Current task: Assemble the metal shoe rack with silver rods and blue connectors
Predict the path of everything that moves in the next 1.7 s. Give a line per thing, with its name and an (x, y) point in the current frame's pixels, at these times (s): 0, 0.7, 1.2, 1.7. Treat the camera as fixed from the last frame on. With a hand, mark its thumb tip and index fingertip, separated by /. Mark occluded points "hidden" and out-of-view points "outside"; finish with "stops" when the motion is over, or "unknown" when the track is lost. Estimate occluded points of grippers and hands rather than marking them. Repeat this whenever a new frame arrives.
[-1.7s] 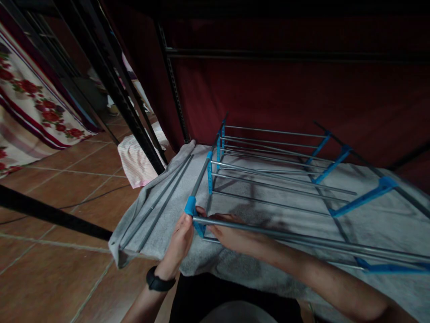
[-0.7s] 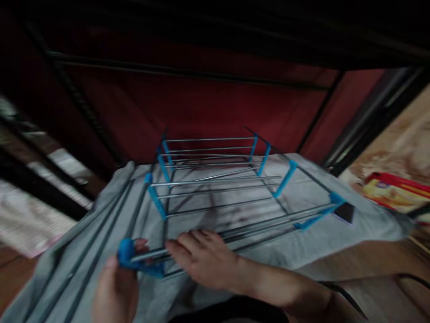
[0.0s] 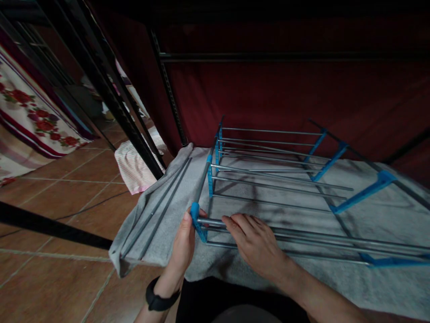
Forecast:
left hand: (187, 213)/(202, 216) (187, 215)/(204, 220) (187, 217)/(204, 218) (180, 225)/(191, 217)
right hand: (236, 231)/(223, 220) (237, 231)/(224, 221) (235, 230)/(223, 220) (239, 266)/(227, 256)

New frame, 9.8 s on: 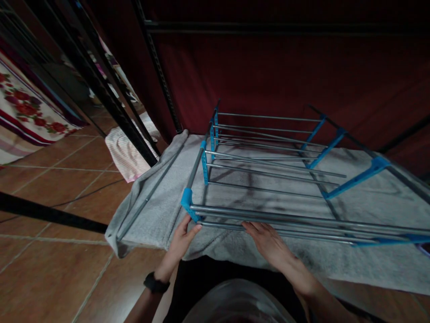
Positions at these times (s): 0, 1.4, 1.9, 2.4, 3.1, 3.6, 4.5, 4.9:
silver metal rod: (275, 232) (274, 233) (275, 232) (275, 233) (274, 234) (280, 246) stops
left hand: (201, 226)/(197, 215) (207, 224)/(205, 221) (207, 224)/(206, 221) unknown
right hand: (253, 233)/(240, 226) (254, 233)/(242, 226) (256, 233)/(241, 226) (251, 232)/(241, 226) (251, 235)/(241, 222) (246, 237)/(241, 229) (260, 224)/(256, 227) (270, 239)/(260, 230)

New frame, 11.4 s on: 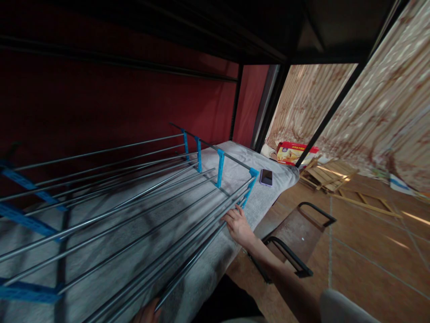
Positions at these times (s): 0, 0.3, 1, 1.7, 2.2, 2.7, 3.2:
metal shoe rack with blue connectors: (144, 211) (144, 211) (144, 211) (156, 217) (157, 218) (157, 216) (162, 213)
silver metal rod: (198, 254) (195, 256) (190, 267) (191, 266) (192, 266) (190, 266) (196, 261)
right hand: (228, 222)/(220, 221) (226, 228)/(217, 224) (193, 263)/(182, 269) (196, 265)/(181, 271) (192, 266)/(181, 271) (186, 271)/(177, 272) (180, 295)/(166, 295)

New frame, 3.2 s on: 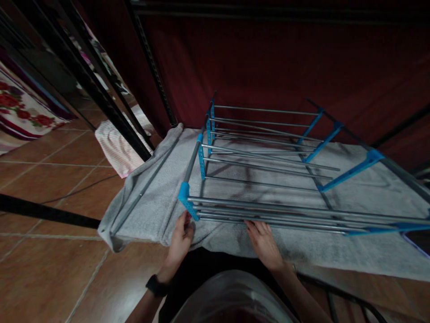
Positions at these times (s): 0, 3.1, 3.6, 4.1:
metal shoe rack with blue connectors: (265, 172) hidden hidden (256, 170)
silver metal rod: (271, 225) (258, 217) (258, 217) (260, 221)
right hand: (250, 232)/(242, 223) (256, 226)/(248, 219) (254, 224)/(249, 217) (257, 227)/(251, 219)

